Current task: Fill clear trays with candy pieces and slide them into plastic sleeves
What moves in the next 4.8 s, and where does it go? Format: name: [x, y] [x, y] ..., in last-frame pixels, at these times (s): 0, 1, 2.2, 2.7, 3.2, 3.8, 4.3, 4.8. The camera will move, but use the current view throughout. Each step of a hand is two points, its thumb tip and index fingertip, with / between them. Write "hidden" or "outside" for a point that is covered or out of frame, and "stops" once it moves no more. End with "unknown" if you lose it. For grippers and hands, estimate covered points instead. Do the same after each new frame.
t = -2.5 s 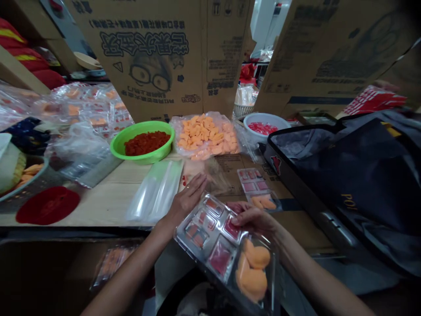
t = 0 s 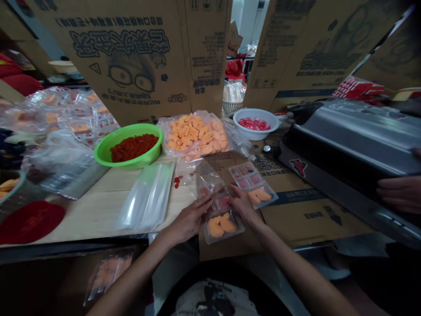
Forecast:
clear tray of candy: [219, 215] [211, 208] [218, 179] [212, 177] stops
clear tray of candy: [252, 185] [252, 185] hidden hidden [219, 217] [159, 270] [190, 231] [195, 238]
clear plastic sleeve: [213, 193] [205, 190] [217, 179] [208, 180] stops
clear plastic sleeve: hidden hidden [151, 196] [160, 193] [158, 194] [151, 199] [155, 196] [173, 198]
left hand: [207, 218]/[219, 200] [216, 231]/[209, 207] [224, 200]/[231, 193] [152, 221]/[150, 215] [147, 211]/[144, 212] [142, 211]/[144, 209] [147, 204]/[158, 198] [163, 207]/[178, 193]
right hand: [227, 200]/[223, 187] [206, 196]/[203, 195] unknown

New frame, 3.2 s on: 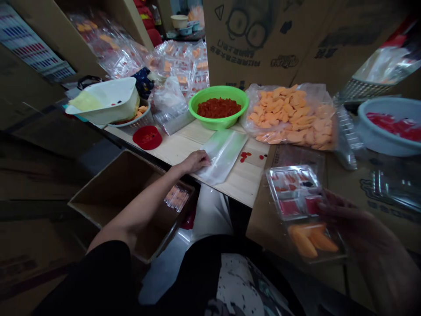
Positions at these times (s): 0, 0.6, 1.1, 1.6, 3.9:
clear tray of candy: [303, 212] [232, 215] [271, 203] [282, 215] [304, 205]
clear plastic sleeve: [222, 155] [222, 156] [231, 155] [253, 165] [296, 190]
left hand: [211, 165]/[208, 165] [214, 163]/[216, 162] [225, 159]/[237, 158] [244, 168]/[269, 163] [276, 232]/[291, 208]
right hand: [318, 208]/[311, 194] [242, 203]/[232, 194] [275, 197]/[267, 190] [280, 204]/[270, 197] [312, 203]/[309, 196]

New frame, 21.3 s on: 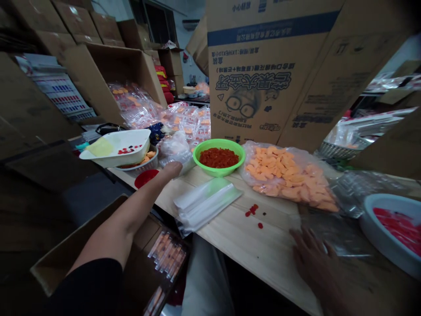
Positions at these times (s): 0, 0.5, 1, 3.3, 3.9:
left hand: [185, 166]/[181, 163] [185, 162]/[179, 168] [180, 170]/[179, 171] [186, 175]/[186, 170] [172, 161]/[176, 154]
right hand: [299, 248]/[292, 233] [303, 256]/[293, 238] [318, 249]/[306, 234] [238, 202]/[231, 201] [258, 214]/[257, 203]

